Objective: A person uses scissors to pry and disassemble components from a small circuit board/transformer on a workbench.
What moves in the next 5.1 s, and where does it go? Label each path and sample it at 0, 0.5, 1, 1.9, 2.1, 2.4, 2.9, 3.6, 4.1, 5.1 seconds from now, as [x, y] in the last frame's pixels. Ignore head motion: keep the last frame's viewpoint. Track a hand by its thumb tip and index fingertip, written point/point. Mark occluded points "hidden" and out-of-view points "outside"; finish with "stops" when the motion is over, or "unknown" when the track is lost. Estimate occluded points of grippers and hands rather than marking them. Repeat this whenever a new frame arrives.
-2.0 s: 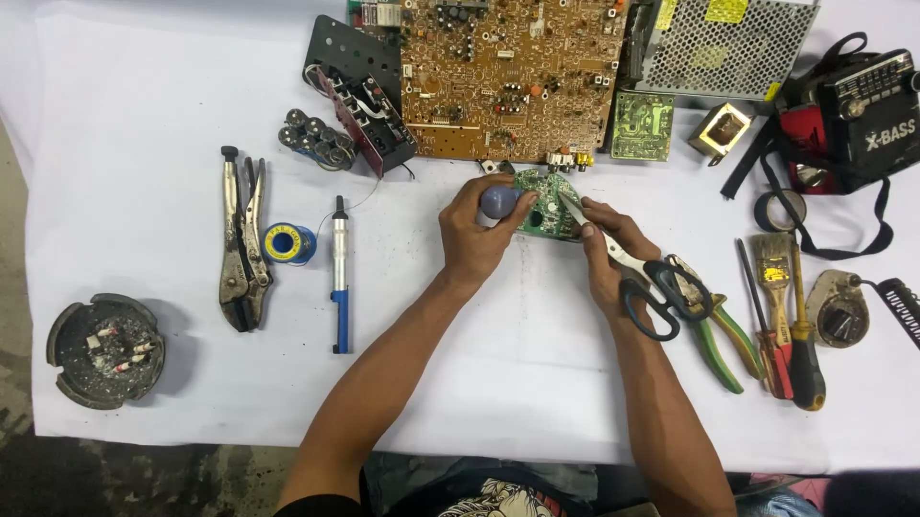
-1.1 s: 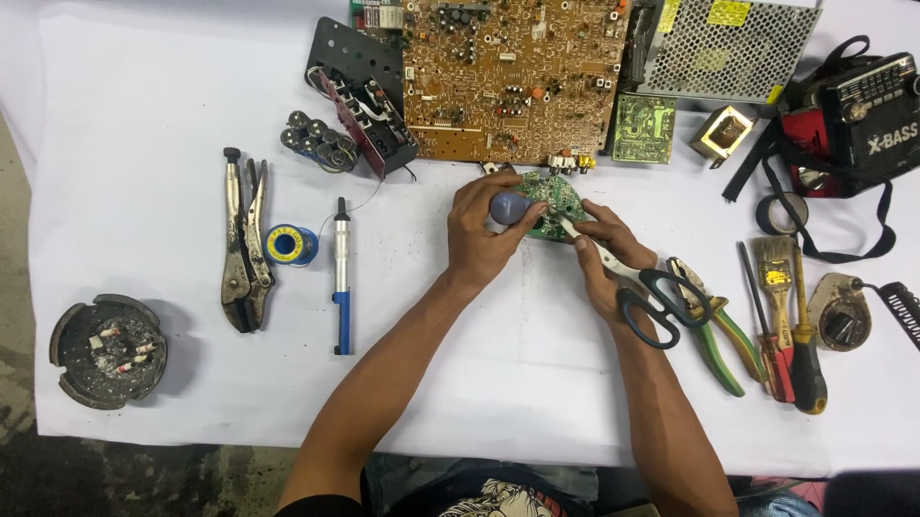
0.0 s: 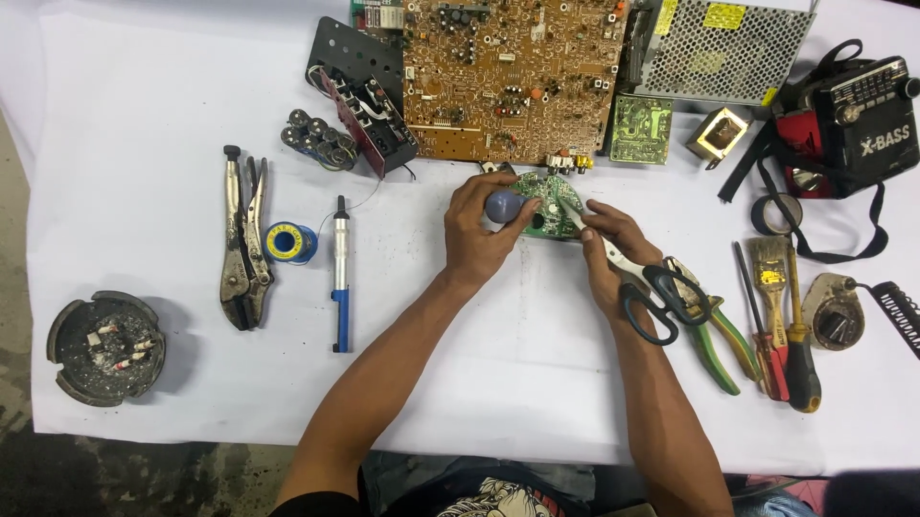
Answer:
black-handled scissors: [630, 267] [627, 268] [613, 271] [615, 269] [612, 271] [610, 270] [612, 262] [613, 266] [615, 264] [626, 254]
right hand: [583, 228]/[580, 220] [590, 229]/[587, 218] [571, 232]/[570, 224] [572, 234]/[570, 225] [568, 235]/[568, 227] [568, 238]/[568, 227] [570, 226]/[570, 218] [572, 229]/[568, 222] [573, 228]/[570, 219] [576, 216]/[580, 194]

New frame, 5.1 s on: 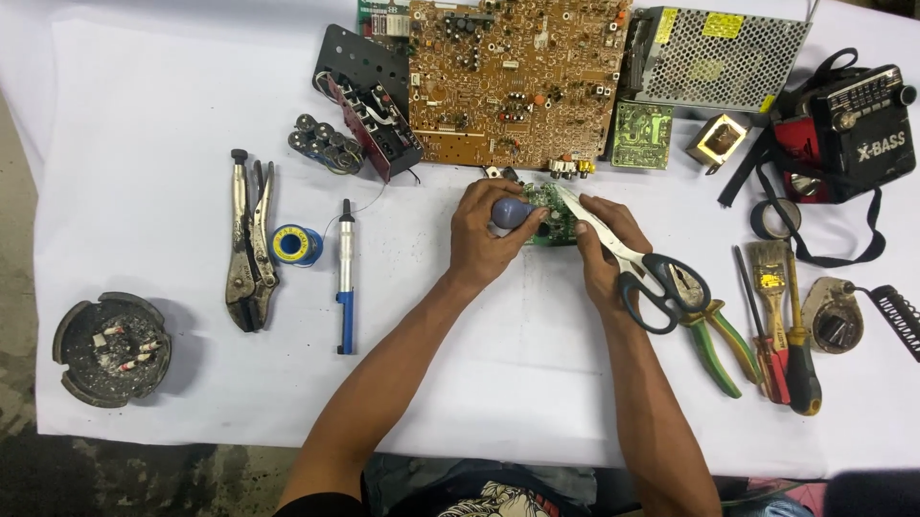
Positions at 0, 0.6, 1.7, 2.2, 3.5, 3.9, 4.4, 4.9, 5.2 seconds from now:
black-handled scissors: [628, 257] [612, 266] [615, 260] [609, 263] [632, 254] stops
right hand: [579, 220]/[583, 198] [578, 230]/[574, 198] [566, 228]/[569, 201] [564, 228]/[565, 205] [581, 217]/[574, 202] [576, 219]/[570, 203] [587, 216]/[579, 200] [573, 219]/[569, 204] [576, 217]/[570, 203]

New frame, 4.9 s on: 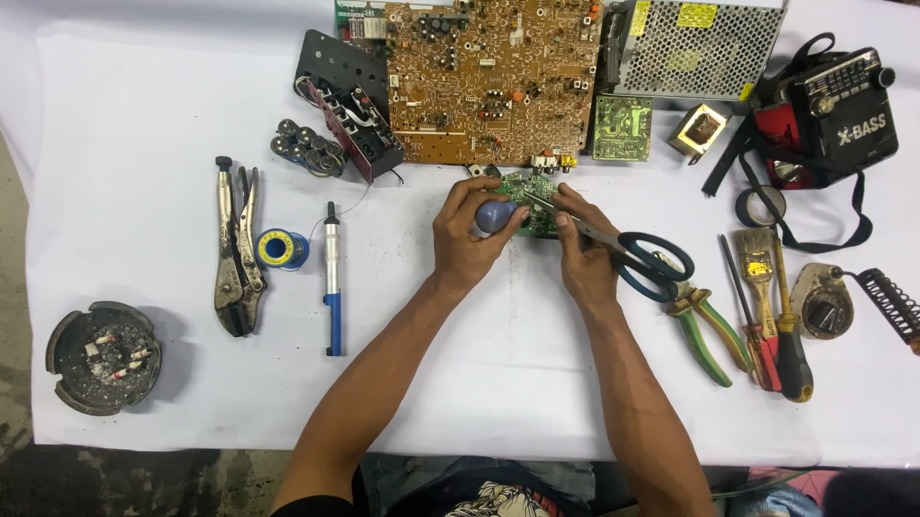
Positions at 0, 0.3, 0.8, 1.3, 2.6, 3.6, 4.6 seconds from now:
black-handled scissors: [612, 243] [614, 242] [621, 239] [613, 239] [618, 242] [624, 239] [633, 241]
right hand: [556, 212]/[552, 198] [558, 210]/[552, 196] [566, 209]/[559, 196] [561, 206]/[553, 194] [564, 213]/[555, 200] [573, 212]/[564, 198] [583, 211]/[578, 197]

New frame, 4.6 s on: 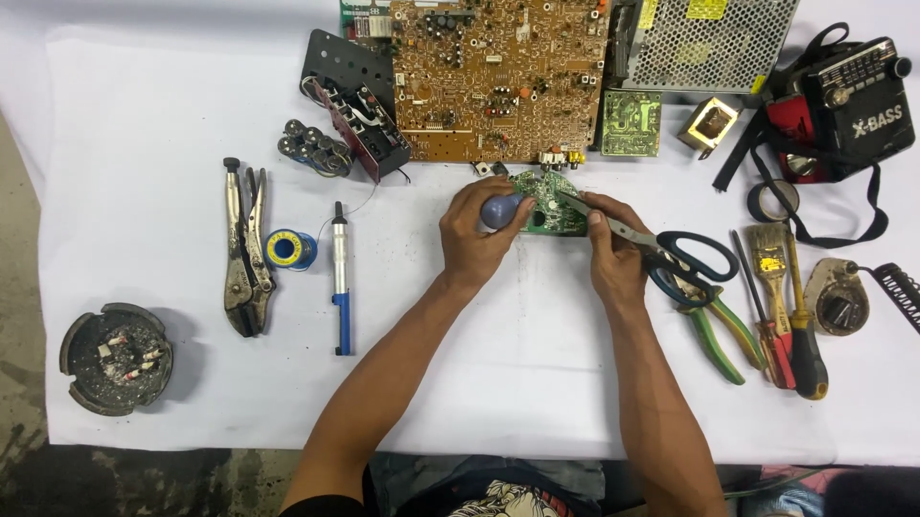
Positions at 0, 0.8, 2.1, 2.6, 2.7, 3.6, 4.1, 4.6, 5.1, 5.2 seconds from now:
left hand: [532, 201]/[510, 194] [539, 208]/[517, 201] [542, 216]/[522, 208] [544, 218]/[521, 211] [544, 219]/[523, 211] [537, 205]/[514, 200] [536, 207]/[514, 201] [534, 208]/[514, 202] [538, 207]/[518, 201] [535, 206]/[510, 203]
right hand: [591, 210]/[585, 196] [595, 208]/[591, 194] [578, 211]/[574, 195] [573, 210]/[568, 196] [584, 207]/[578, 193] [579, 220]/[572, 210] [588, 212]/[581, 198] [598, 215]/[590, 201] [584, 218]/[580, 205] [587, 215]/[581, 204]

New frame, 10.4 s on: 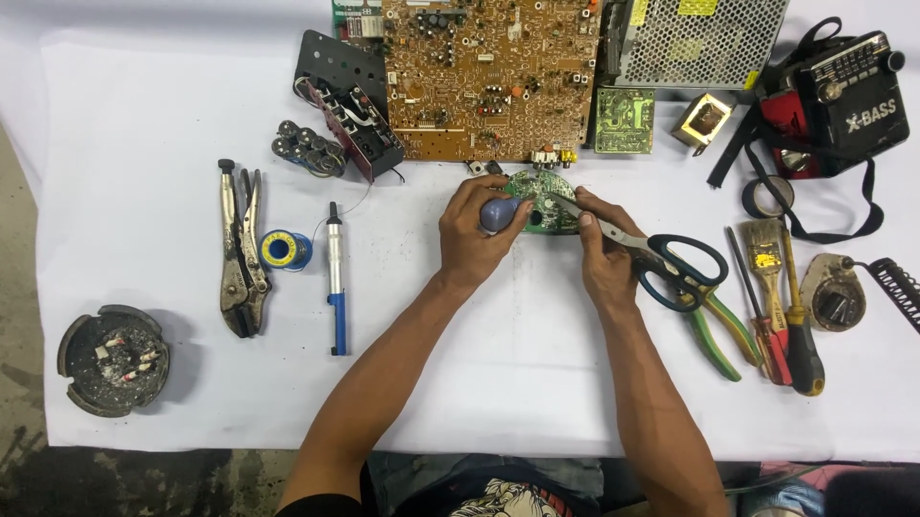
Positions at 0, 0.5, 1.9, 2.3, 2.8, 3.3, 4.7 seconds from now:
black-handled scissors: [632, 243] [623, 247] [625, 239] [625, 240] [628, 240] [614, 286] [636, 240]
blue-handled screwdriver: [497, 214] [502, 219] [504, 218] [498, 215] [502, 213] [523, 239] [504, 200]
left hand: [530, 202]/[507, 202] [533, 208]/[510, 207] [534, 206]/[511, 204] [529, 201]/[506, 201] [531, 202]/[510, 197] [551, 231]/[536, 217] [540, 200]/[520, 183]
right hand: [579, 210]/[572, 199] [571, 215]/[569, 200] [571, 206]/[569, 194] [571, 209]/[568, 197] [576, 209]/[572, 197] [569, 227]/[566, 210] [578, 209]/[572, 201]

